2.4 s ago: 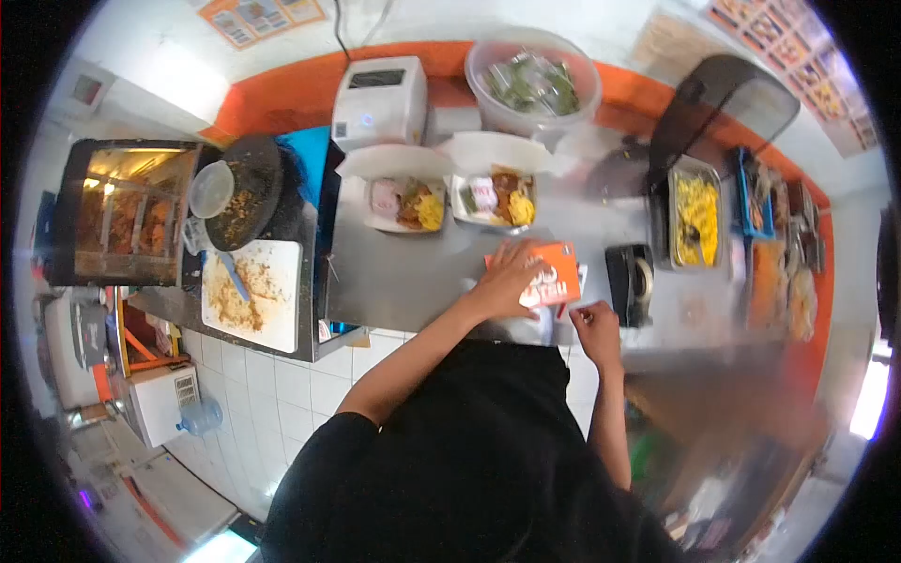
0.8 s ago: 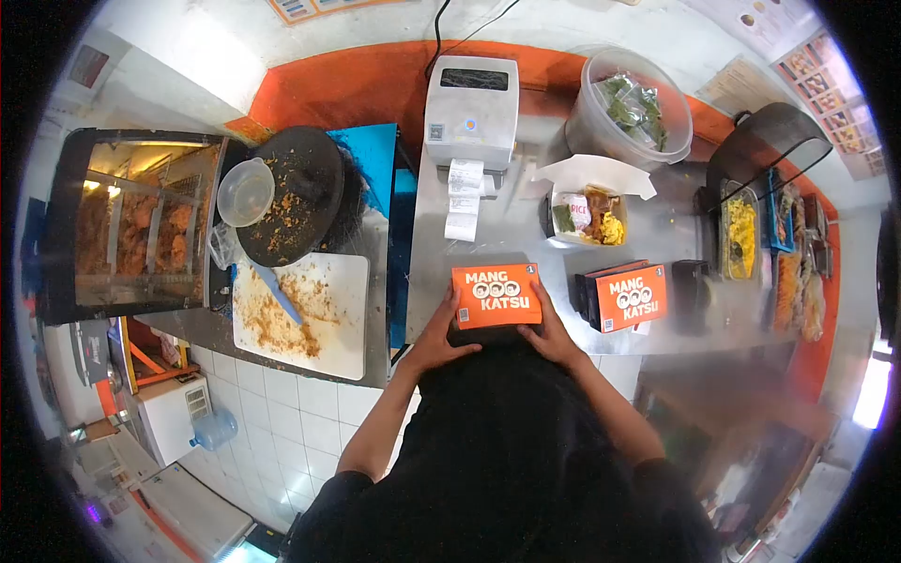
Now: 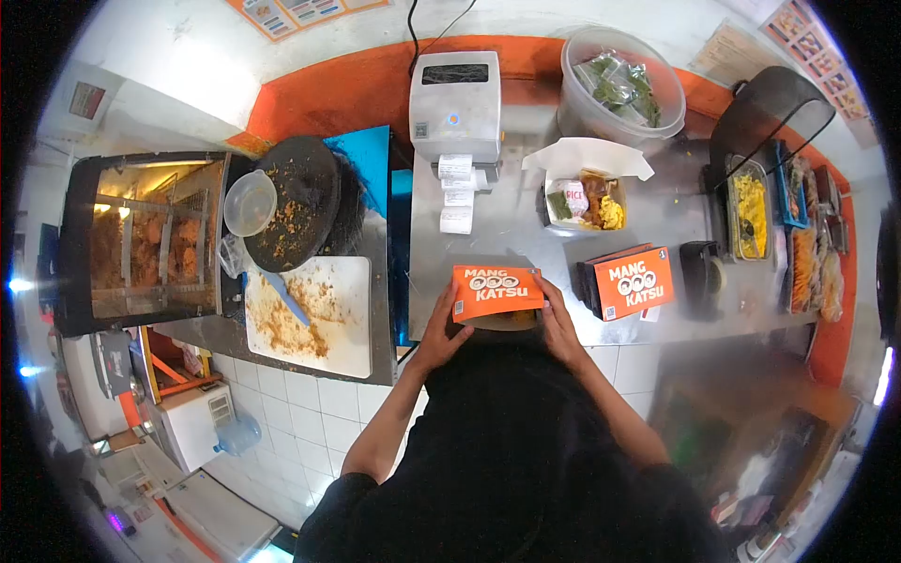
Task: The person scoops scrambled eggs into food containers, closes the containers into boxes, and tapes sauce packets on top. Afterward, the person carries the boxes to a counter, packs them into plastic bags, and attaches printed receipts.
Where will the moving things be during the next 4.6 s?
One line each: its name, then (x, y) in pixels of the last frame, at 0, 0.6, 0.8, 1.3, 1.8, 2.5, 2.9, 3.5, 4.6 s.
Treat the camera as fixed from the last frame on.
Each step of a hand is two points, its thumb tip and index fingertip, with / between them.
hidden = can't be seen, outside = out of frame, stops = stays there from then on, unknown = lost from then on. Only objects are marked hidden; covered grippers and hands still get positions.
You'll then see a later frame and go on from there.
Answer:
orange Mang Katsu food box: (497, 293) (495, 292) (496, 291) (500, 300) (579, 312) (688, 280) (650, 283) stops
left hand: (475, 325)/(455, 280) (467, 325)/(472, 292) (471, 317)/(478, 289) (505, 331)/(502, 295) (597, 352)/(586, 312) (699, 320)/(711, 283) (662, 314)/(668, 273) (583, 229)/(575, 187) (564, 225)/(566, 192)
right hand: (544, 300)/(537, 275) (529, 321)/(519, 291) (530, 314)/(518, 288) (688, 326)/(678, 316) (729, 324)/(723, 329) (706, 317)/(708, 328) (710, 313)/(712, 315) (631, 239)/(614, 195) (624, 212)/(610, 188)

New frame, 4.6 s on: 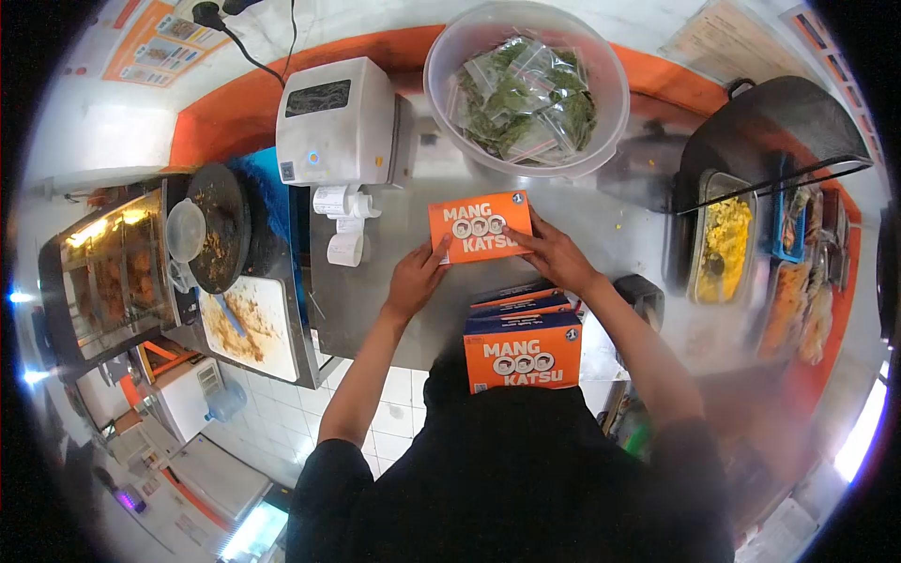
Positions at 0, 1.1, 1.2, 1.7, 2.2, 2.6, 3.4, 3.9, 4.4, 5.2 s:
orange Mang Katsu food box: (518, 305) hidden hidden hidden hidden hidden hidden hidden hidden (558, 352)
orange Mang Katsu food box: (480, 228) (437, 269) (424, 286) (446, 390) (579, 437) (536, 424) (519, 376) (506, 380) (554, 401) (532, 378)
short white order slip: (574, 340) (574, 340) (574, 340) (574, 340) (574, 340) (574, 340) (577, 328) (618, 378) (586, 390) (542, 404)
left hand: (449, 266)/(448, 231) (443, 302)/(433, 265) (438, 322)/(419, 285) (477, 416)/(436, 400) (565, 450)/(572, 467) (536, 449)/(517, 424) (510, 404)/(496, 365) (497, 408)/(470, 366) (537, 417)/(555, 388) (445, 362)/(482, 328)
right hand: (524, 255)/(504, 229) (659, 363)/(658, 358) (650, 368)/(644, 365) (638, 387)/(638, 386) (583, 462)/(589, 453) (582, 358)/(587, 361) (571, 347)/(579, 351) (611, 391)/(631, 388) (559, 398)/(578, 394) (601, 349)/(576, 318)

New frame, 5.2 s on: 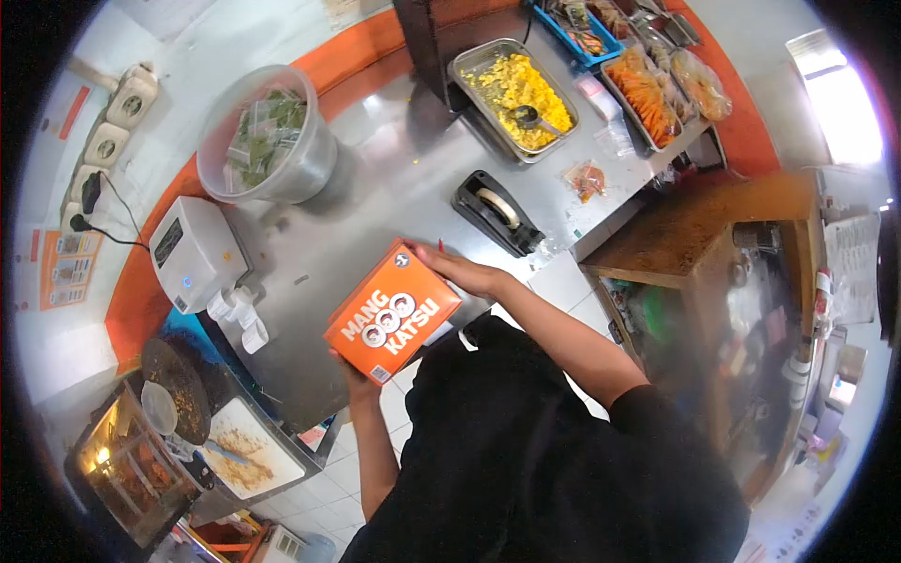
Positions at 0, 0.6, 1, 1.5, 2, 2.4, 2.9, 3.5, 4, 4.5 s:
orange Mang Katsu food box: (434, 286) (416, 267) (416, 267) (416, 267) hidden hidden hidden (371, 268) (433, 289) hidden
orange Mang Katsu food box: (407, 288) (407, 288) (407, 288) (407, 288) (407, 288) (397, 283) (386, 278) (375, 272) (433, 301) hidden
orange Mang Katsu food box: (393, 312) (389, 317) (389, 317) (389, 317) (389, 317) (389, 317) (389, 317) (408, 305) (464, 353) (718, 359)
clear packets of red sauce: (586, 180) (583, 187) (583, 180) (576, 182) (576, 186) (581, 198) (377, 318) (786, 301) stops
left hand: (325, 350)/(352, 311) (340, 394)/(335, 375) (360, 398)/(346, 384) (341, 398)/(331, 387) (339, 394)/(326, 388) (329, 399)/(320, 389) (325, 371)/(318, 341) (347, 335)/(360, 307) (360, 368)/(376, 339) (650, 312)/(641, 301)
right hand: (419, 243)/(404, 244) (585, 176)/(593, 170) (599, 163)/(610, 148) (582, 171)/(581, 169) (576, 169)/(581, 168) (593, 195)/(597, 192) (393, 296)/(401, 276) (420, 243)/(412, 261) (520, 282)/(478, 301) (749, 350)/(717, 326)

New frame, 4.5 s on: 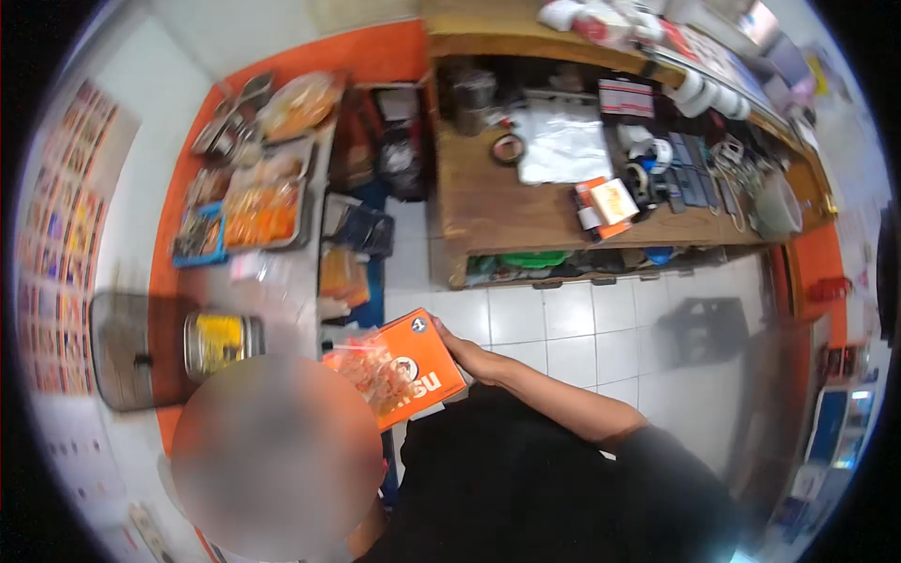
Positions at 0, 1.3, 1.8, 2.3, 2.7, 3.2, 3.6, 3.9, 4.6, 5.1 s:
orange Mang Katsu food box: hidden (571, 149) (596, 157) (596, 157) (596, 157) (596, 157) (596, 157) (596, 157) hidden hidden
orange Mang Katsu food box: hidden (568, 146) (593, 152) (593, 152) (593, 152) (593, 152) (593, 152) (593, 152) hidden hidden
orange Mang Katsu food box: (398, 369) (528, 165) (533, 157) stops
long printed receipt: hidden (667, 143) (667, 143) (667, 143) (654, 140) stops
clear plastic bag: hidden hidden hidden hidden hidden hidden hidden hidden (575, 133) (600, 116)
left hand: (331, 383)/(347, 366) (466, 147)/(472, 157) (555, 332)/(555, 334) (594, 344)/(585, 345) (594, 348)/(582, 346) (592, 348)/(582, 344) (593, 343)/(591, 342) (594, 348)/(592, 352) (575, 140)/(576, 134) (593, 104)/(590, 108)
right hand: (439, 315)/(418, 313) (659, 178)/(653, 179) (683, 196)/(685, 186) (674, 159)/(673, 150) (664, 149)/(663, 151) (664, 155)/(663, 153) (665, 155)/(664, 153) (665, 155)/(664, 152) (683, 170)/(680, 167) (636, 145)/(629, 141)

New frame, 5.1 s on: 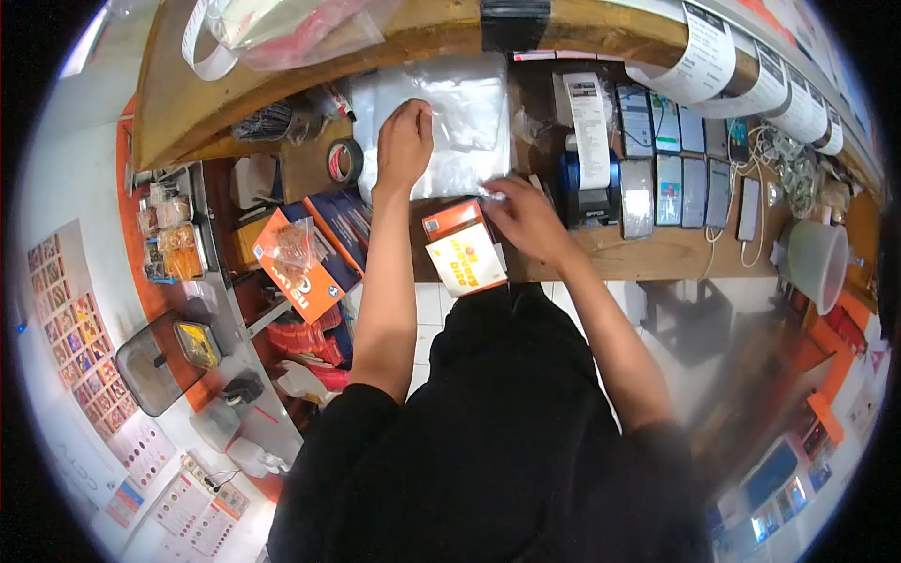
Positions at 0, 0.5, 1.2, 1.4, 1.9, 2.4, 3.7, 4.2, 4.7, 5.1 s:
clear plastic bag: (439, 129) (449, 297) (430, 402) (397, 421) (418, 474) (433, 440) (422, 480) (440, 452) (421, 408) (448, 389)
clear plastic bag: hidden hidden (435, 263) (462, 180) (431, 124) stops
left hand: (426, 107)/(425, 112) (430, 284)/(423, 269) (365, 391)/(365, 376) (326, 474)/(319, 454) (350, 526)/(335, 506) (334, 459)/(306, 456) (355, 461)/(327, 450) (380, 430)/(351, 434) (456, 493)/(395, 463) (410, 429)/(389, 413)
right hand: (490, 202)/(487, 182) (466, 246)/(440, 218) (442, 357)/(419, 326) (449, 115)/(440, 105) (458, 435)/(412, 406) (449, 431)/(434, 415) (496, 496)/(495, 493) (464, 445)/(494, 438) (453, 389)/(454, 369) (493, 396)/(490, 375)

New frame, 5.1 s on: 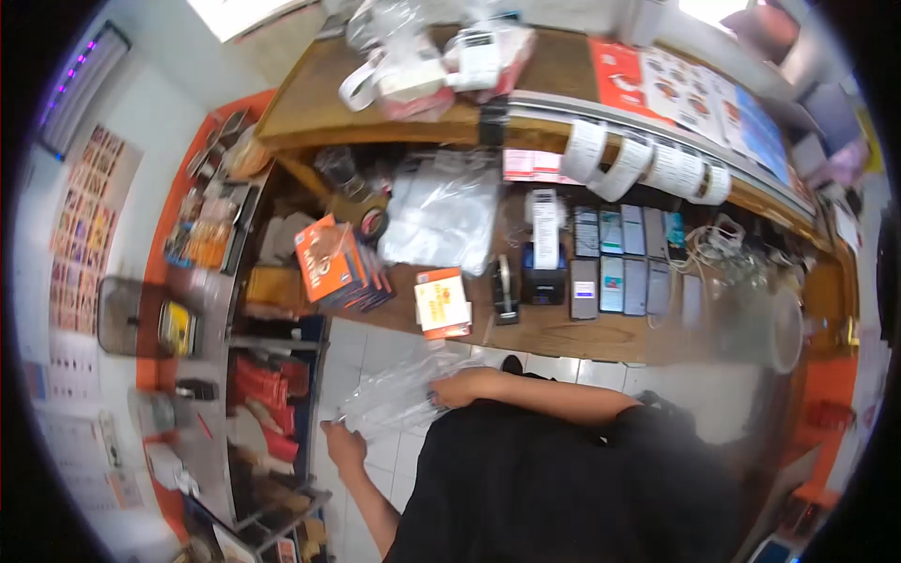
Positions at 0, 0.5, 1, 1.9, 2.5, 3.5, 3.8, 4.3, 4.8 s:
clear plastic bag: (401, 394) (381, 410) (354, 375) (333, 382) (352, 373) (439, 367) (439, 369) (448, 363) (436, 374)
small white box with yellow lettering: (442, 301) (434, 299) (445, 304) (445, 209) stops
curled receipt with black header: (625, 166) (625, 166) (625, 166) (625, 166) (625, 166) (625, 166) (625, 166) (624, 163) (736, 82)
left hand: (353, 434)/(339, 413) (343, 436)/(329, 410) (314, 393)/(308, 369) (311, 401)/(300, 379) (320, 375)/(322, 366) (413, 385)/(409, 374) (416, 387)/(412, 374) (425, 381)/(420, 366) (404, 389)/(394, 368)
right hand: (439, 400)/(440, 390) (418, 311)/(457, 266) (438, 300)/(461, 290) (441, 214)/(451, 197) (586, 182)/(589, 185) (593, 181)/(604, 169) (634, 179)/(642, 172) (632, 188)/(637, 180) (749, 77)/(759, 46)

